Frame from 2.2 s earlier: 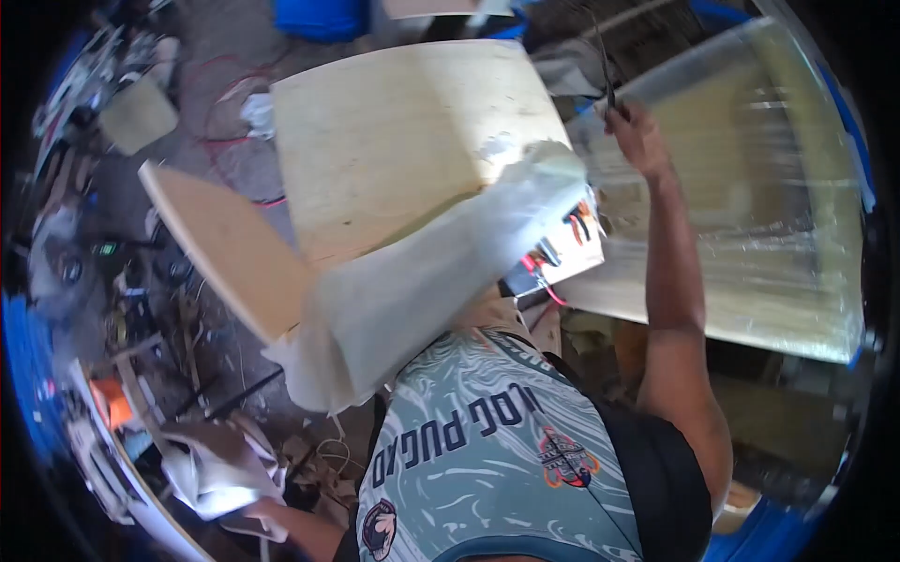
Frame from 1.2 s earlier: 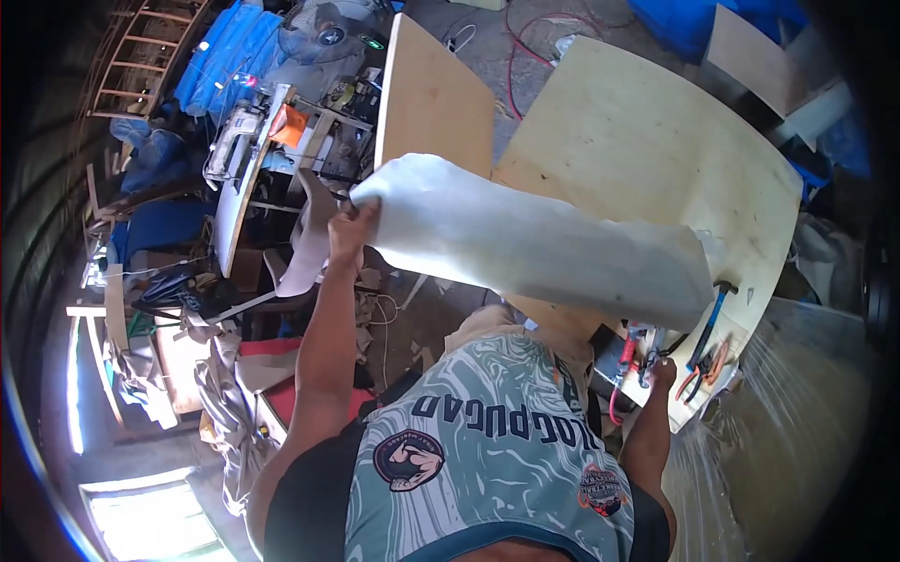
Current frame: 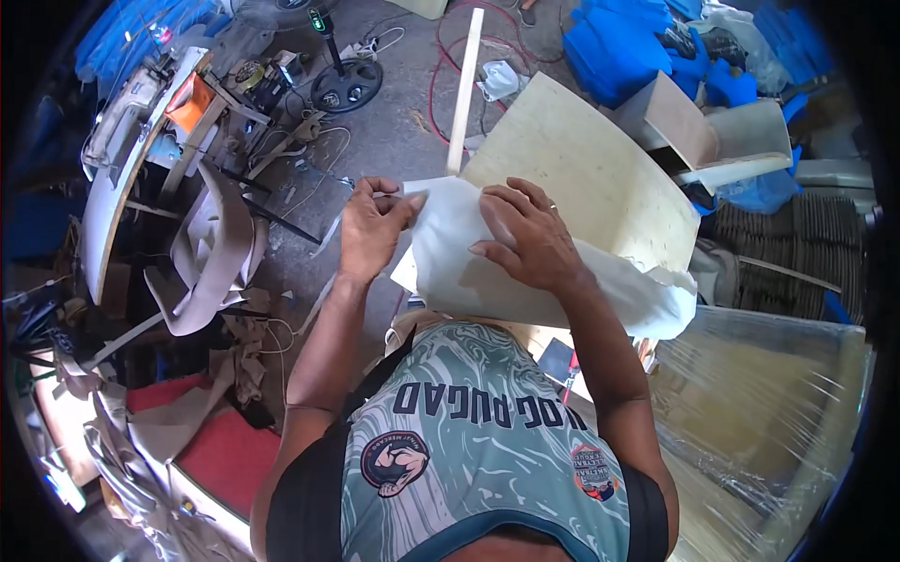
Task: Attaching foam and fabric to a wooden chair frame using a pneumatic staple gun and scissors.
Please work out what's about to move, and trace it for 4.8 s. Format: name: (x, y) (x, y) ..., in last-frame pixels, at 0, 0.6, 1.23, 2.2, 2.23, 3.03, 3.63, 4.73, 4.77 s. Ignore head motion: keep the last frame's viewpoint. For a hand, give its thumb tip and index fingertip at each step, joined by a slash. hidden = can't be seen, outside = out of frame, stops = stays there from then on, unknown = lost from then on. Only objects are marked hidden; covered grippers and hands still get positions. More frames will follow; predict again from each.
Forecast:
wooden chair frame: (456, 155) (452, 172) (452, 179) (452, 160) (453, 159) (460, 148) (453, 136) (467, 122) (481, 126)
white upholstery fabric: (527, 288) (526, 292) (522, 293) (532, 291) (533, 291) (549, 272) (542, 264) (545, 260) (551, 261)
red and grey pneumatic staple gun: (574, 365) (574, 365) (574, 365) (574, 365) (574, 365) (574, 365) (574, 365) (583, 343) (588, 351)
left hand: (416, 197)/(396, 190) (421, 224)/(421, 205) (426, 200)/(423, 201) (442, 197)/(436, 200) (440, 196)/(435, 197) (423, 172)/(422, 188) (380, 172)/(382, 159) (395, 154)/(405, 150) (400, 155)/(409, 152)
right hand: (483, 246)/(490, 198) (485, 242)/(487, 228) (482, 226)/(487, 220) (480, 213)/(484, 208) (479, 213)/(483, 208) (464, 193)/(479, 190) (510, 322)/(509, 314) (564, 360)/(567, 361) (570, 363)/(573, 364)

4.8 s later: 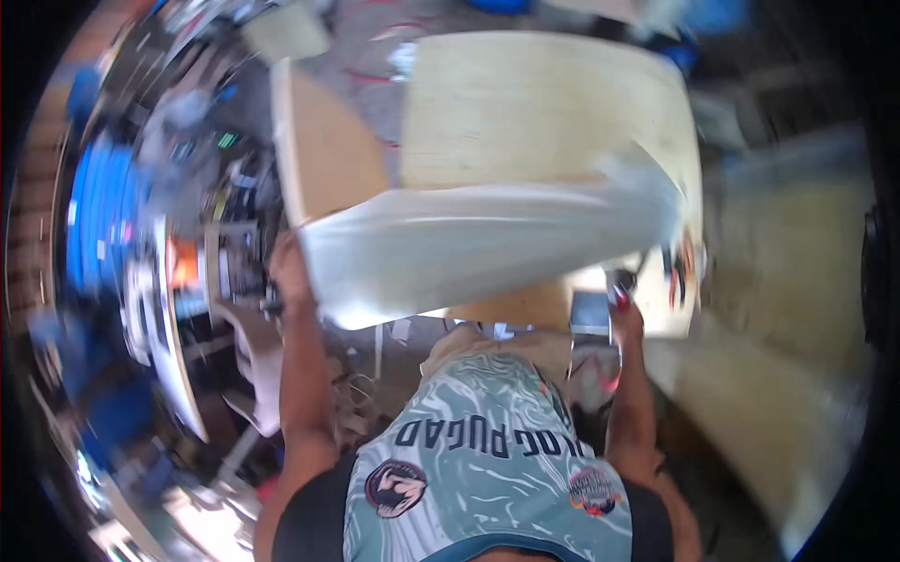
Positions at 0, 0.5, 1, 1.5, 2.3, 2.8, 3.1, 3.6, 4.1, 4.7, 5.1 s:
wooden chair frame: (337, 162) (327, 160) (326, 154) (325, 161) (325, 168) (326, 169) (324, 164) (323, 158) (323, 137) (323, 161) (294, 175)
white upholstery fabric: (485, 239) (446, 232) (440, 250) (437, 251) (442, 270) (421, 200) (445, 214) (445, 222) (462, 223) (460, 231) (417, 249)
red and grey pneumatic staple gun: (620, 285) (700, 267) (362, 176) (346, 175) (347, 225) (363, 270) (386, 315) (417, 372) (528, 339) (576, 291) (569, 292)
blue-handled claw hammer: (667, 257) (667, 257) (667, 257) (667, 257) (667, 257) (667, 257) (667, 257) (667, 257) (667, 257) (667, 257) (645, 208)
left hand: (297, 236)/(306, 225) (325, 203)/(332, 204) (327, 196)/(332, 193) (325, 202)/(329, 197) (326, 208)/(329, 204) (323, 205)/(324, 198) (324, 196)/(326, 190) (324, 190)/(326, 183) (315, 184)/(327, 175) (264, 245)/(266, 232) (241, 251)/(234, 242)
right hand: (609, 305)/(617, 301) (631, 351)/(649, 304) (318, 234)/(369, 223) (309, 225)/(361, 212) (324, 284)/(365, 262) (373, 328)/(388, 298) (412, 361)/(400, 314) (469, 396)/(450, 350) (537, 359)/(552, 339) (551, 306)/(553, 289) (637, 260)/(645, 251)

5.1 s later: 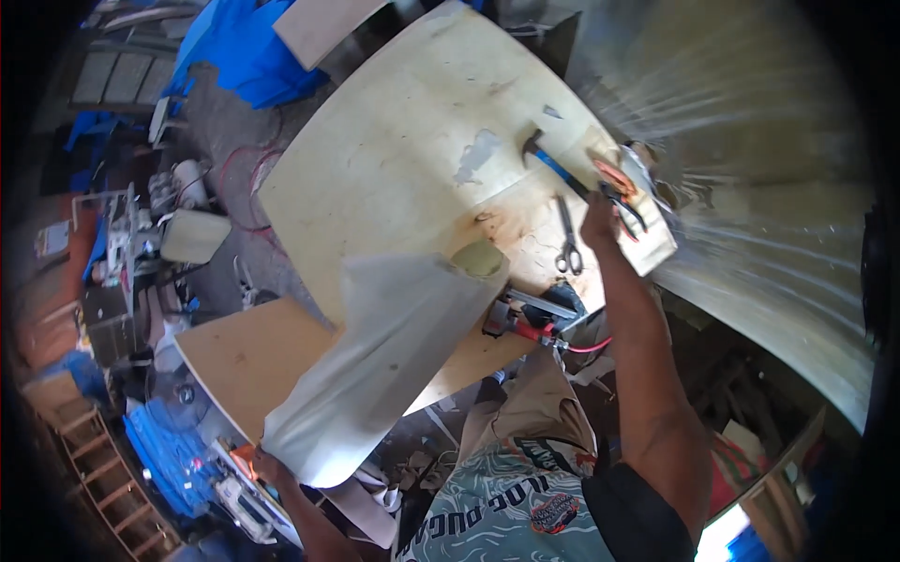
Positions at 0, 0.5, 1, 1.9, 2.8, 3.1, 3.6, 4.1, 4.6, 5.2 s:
wooden chair frame: (267, 362) (266, 357) (243, 399) (245, 406) (246, 386) (246, 374) (263, 382) (263, 382) (263, 382) (278, 393)
white upholstery fabric: (380, 365) (384, 366) (343, 393) (347, 388) (354, 385) (365, 370) (360, 373) (434, 393) (407, 370) (362, 449)
blue-handled claw hammer: (560, 169) (589, 163) (583, 375) (428, 539) (330, 464) (282, 463) (549, 384) (614, 269) (620, 259) (620, 259)
left hand: (271, 433)/(265, 427) (264, 423)/(270, 413) (271, 385)/(266, 379) (271, 387)/(266, 374) (266, 374)/(273, 360) (270, 366)/(274, 353) (229, 407)/(229, 399) (367, 394)/(357, 381) (321, 367)/(326, 361) (474, 410)/(434, 352)
right hand: (602, 212)/(605, 195) (600, 194)/(605, 204) (553, 373)/(564, 368) (411, 491)/(426, 489) (387, 495)/(383, 480) (343, 484)/(317, 466) (537, 419)/(557, 407) (613, 307)/(625, 300) (559, 226)/(549, 212) (506, 355)/(489, 349)

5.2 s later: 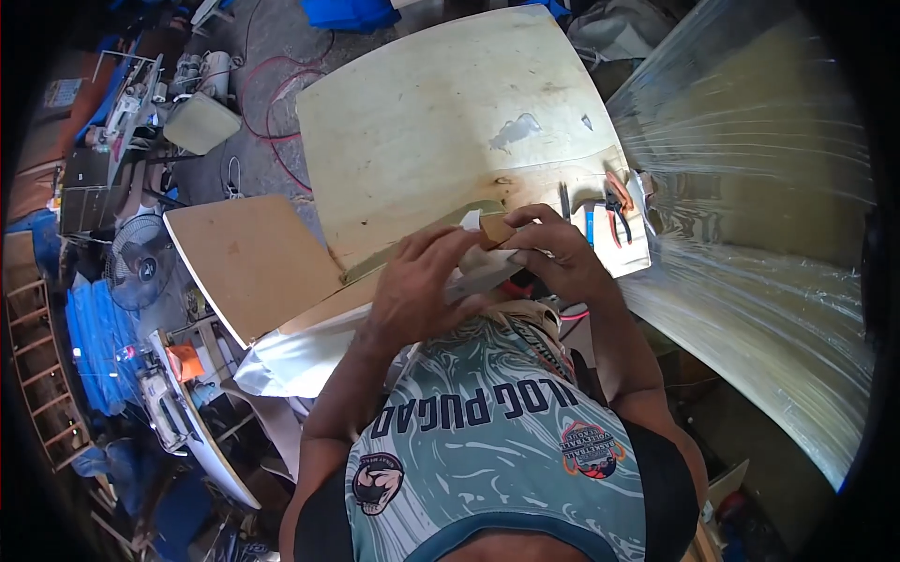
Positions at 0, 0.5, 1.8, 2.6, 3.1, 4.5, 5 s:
white upholstery fabric: (359, 330) (366, 324) (430, 290) (430, 281) (375, 306) stops
left hand: (483, 299)/(473, 232) (479, 264)/(471, 230) (506, 220)/(496, 215) (471, 178)/(474, 161) (498, 239)/(497, 227) (487, 225)/(479, 209) (493, 215)/(487, 208)
right hand: (519, 257)/(509, 247) (498, 216)/(493, 206) (539, 214)/(531, 200) (514, 220)/(518, 216) (516, 222)/(519, 217) (515, 206)/(517, 200) (514, 213)/(512, 199)

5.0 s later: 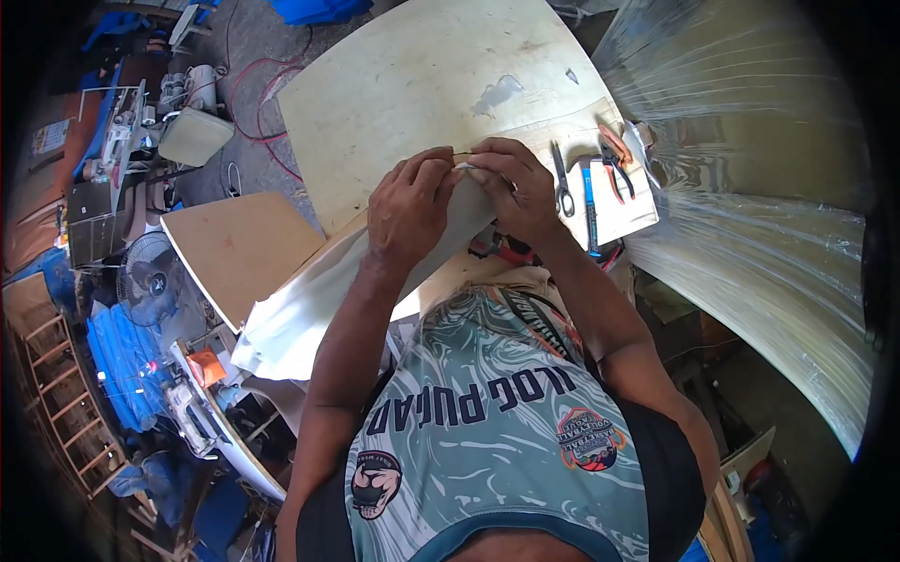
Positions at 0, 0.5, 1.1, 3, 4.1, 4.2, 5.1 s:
wooden chair frame: (250, 256) (256, 260) (285, 235) (229, 280) (238, 278) stops
white upholstery fabric: (345, 281) (347, 282) (442, 245) (358, 284) (360, 293) (352, 293) (367, 296)
red and grey pneumatic staple gun: (499, 246) (499, 246) (497, 239) (566, 216) (537, 207) (538, 203) (535, 214)
left hand: (458, 176)/(451, 170) (461, 173)/(454, 169) (443, 175)/(434, 180) (482, 162)/(469, 164) (283, 331)/(272, 322) (285, 324)/(274, 313) (294, 323)/(284, 310)
right hand: (483, 172)/(478, 156) (476, 157)/(473, 151) (498, 264)/(501, 247) (550, 250)/(568, 271) (529, 244)/(547, 225) (532, 242)/(550, 224) (529, 249)/(549, 251)

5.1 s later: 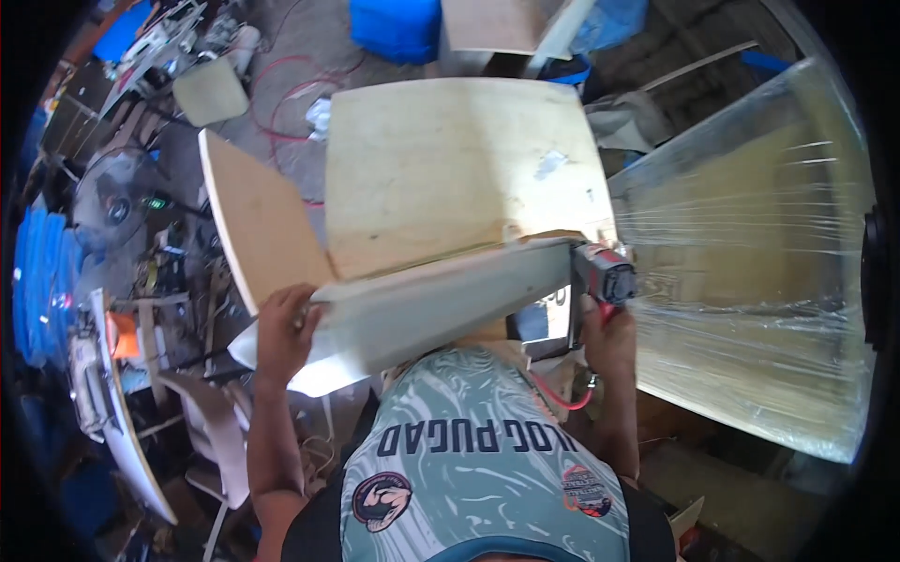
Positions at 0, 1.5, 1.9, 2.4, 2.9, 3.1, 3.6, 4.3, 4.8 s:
wooden chair frame: (267, 239) (276, 237) (291, 228) (302, 229) (302, 227) (299, 227) (293, 225) (285, 227) (289, 221)
white upholstery fabric: (422, 309) (429, 305) (444, 309) (406, 293) (419, 287) (416, 289) (421, 282) (410, 289) (411, 288)
red and grey pneumatic staple gun: (600, 277) (606, 274) (601, 275) (590, 272) (590, 273) (593, 272) (589, 271) (577, 276) (590, 308)
left hand: (321, 311)/(315, 293) (401, 288)/(386, 262) (513, 258)/(504, 210) (517, 254)/(509, 242) (525, 245)/(521, 236) (529, 248)/(514, 246) (530, 234)/(516, 240) stops
right hand: (587, 302)/(594, 309) (592, 293)/(597, 300) (582, 299)/(590, 299) (574, 298)/(583, 315) (572, 301)/(580, 311) (573, 300)/(581, 318) (579, 304)/(587, 310) (568, 304)/(574, 302) (578, 337)/(581, 321)

